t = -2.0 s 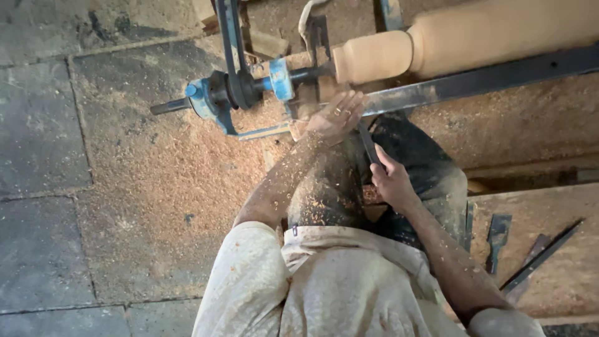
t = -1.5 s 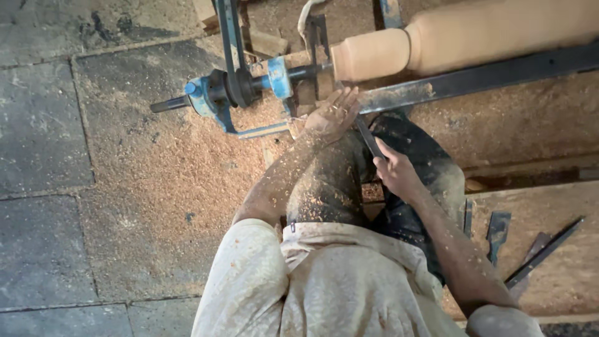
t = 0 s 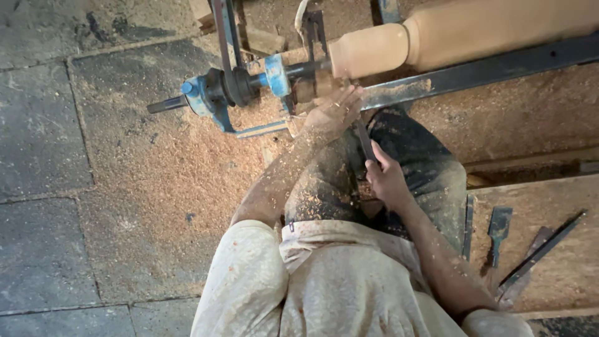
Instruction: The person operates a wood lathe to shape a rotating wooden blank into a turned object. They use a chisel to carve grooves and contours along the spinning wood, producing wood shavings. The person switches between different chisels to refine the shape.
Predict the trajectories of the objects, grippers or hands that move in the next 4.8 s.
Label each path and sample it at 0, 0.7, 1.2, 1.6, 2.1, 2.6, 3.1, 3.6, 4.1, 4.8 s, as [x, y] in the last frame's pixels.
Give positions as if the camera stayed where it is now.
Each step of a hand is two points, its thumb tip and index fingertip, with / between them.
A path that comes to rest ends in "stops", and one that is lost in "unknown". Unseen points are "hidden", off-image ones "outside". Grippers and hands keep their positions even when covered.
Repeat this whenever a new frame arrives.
long dark pointed steel chisel: [365, 140] [381, 139] [368, 149] [368, 145] [365, 143] [370, 139] [371, 135] [372, 135] [377, 136] [385, 131]
left hand: [357, 118]/[364, 95] [383, 157]/[375, 160] [355, 133]/[366, 117] [356, 127]/[366, 110] [353, 122]/[365, 103] [354, 120]/[366, 102] [352, 116]/[365, 96] [348, 112]/[367, 93] [363, 113]/[377, 99] [360, 106]/[383, 91]
right hand: [368, 164]/[370, 144] [381, 183]/[378, 177] [372, 179]/[373, 160] [372, 174]/[373, 154] [365, 169]/[368, 149] [373, 167]/[375, 145] [377, 163]/[379, 141] [378, 160]/[380, 139] [380, 166]/[385, 145] [395, 158]/[393, 137]

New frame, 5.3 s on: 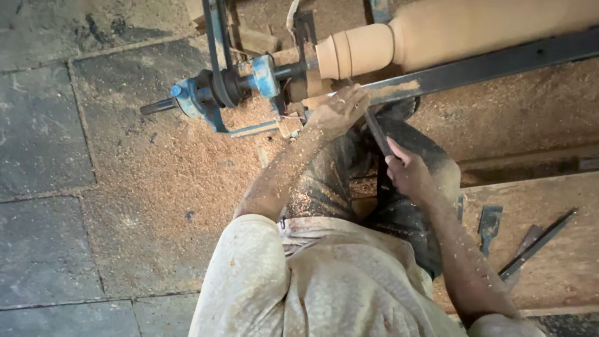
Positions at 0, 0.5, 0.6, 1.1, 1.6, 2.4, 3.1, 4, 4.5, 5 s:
long dark pointed steel chisel: [377, 133] [377, 134] [377, 134] [373, 138] [383, 133] [382, 135] [378, 137] [389, 158] [400, 160] [401, 155]
left hand: [350, 113]/[368, 94] [355, 111]/[369, 94] [358, 111]/[371, 94] [355, 111]/[368, 95] [361, 112]/[376, 91] [363, 112]/[375, 90] [365, 109]/[377, 85] [389, 173]/[401, 165] [399, 173]/[416, 166] [399, 164]/[418, 156]
right hand: [387, 161]/[387, 140] [387, 162]/[386, 140] [387, 162]/[386, 140] [379, 163]/[380, 143] [393, 158]/[392, 136] [387, 160]/[387, 138] [381, 167]/[383, 146] [363, 161]/[364, 156] [370, 166]/[371, 157] [373, 163]/[373, 156]

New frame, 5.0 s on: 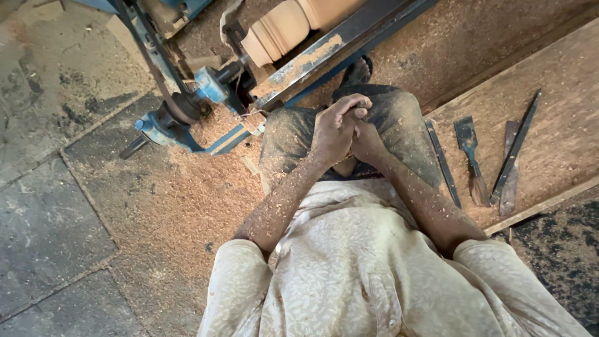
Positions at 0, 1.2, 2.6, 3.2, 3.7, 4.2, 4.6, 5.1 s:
long dark pointed steel chisel: [359, 109] hidden [346, 131] [413, 158] [489, 193] [518, 238] [489, 279] [513, 270]
flat reddish-grey sharpening stone: [509, 168] [509, 168] [509, 168] [509, 168] [509, 168] [509, 168] [506, 171] [522, 170]
left hand: [355, 113]/[366, 99] [351, 116]/[342, 93] [330, 113]/[337, 107] [409, 145]/[410, 145] [374, 141]/[371, 137] [444, 161]/[447, 160] [499, 186]/[507, 181] [542, 182]/[557, 175]
right hand: [343, 129]/[342, 123] [333, 129]/[335, 122] [361, 163]/[360, 173] [413, 177]/[406, 176] [490, 180]/[485, 185] [515, 231]/[515, 233] [490, 264]/[489, 267] [515, 255]/[517, 257]

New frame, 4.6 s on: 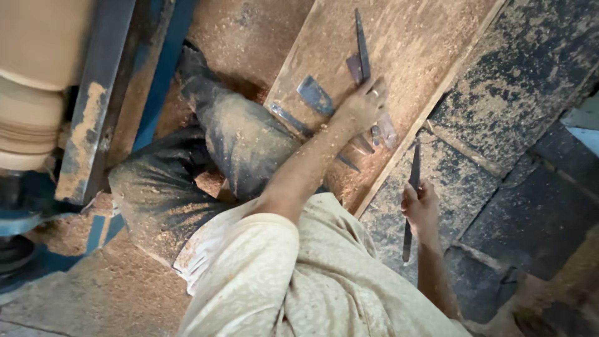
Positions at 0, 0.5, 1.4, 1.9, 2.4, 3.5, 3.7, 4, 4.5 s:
long dark pointed steel chisel: [412, 199] [425, 183] [159, 154] [153, 159] [150, 142] [128, 140] [140, 138] [138, 140] [143, 145]
flat reddish-grey sharpening stone: [373, 101] [378, 102] [132, 175] [134, 178] [138, 174] [143, 173] stops
left hand: [379, 113]/[385, 103] [405, 98]/[416, 82] [127, 160]/[134, 155] [128, 157]/[146, 148] [126, 153]/[146, 143] [128, 152]/[147, 141] stops
right hand: [407, 185]/[408, 188] [422, 167]/[424, 169] [178, 157]/[146, 142] [162, 158]/[128, 144] [159, 149]/[129, 133] [138, 143]/[109, 131] [151, 143]/[123, 134] [148, 145]/[119, 133] [131, 147]/[110, 135]

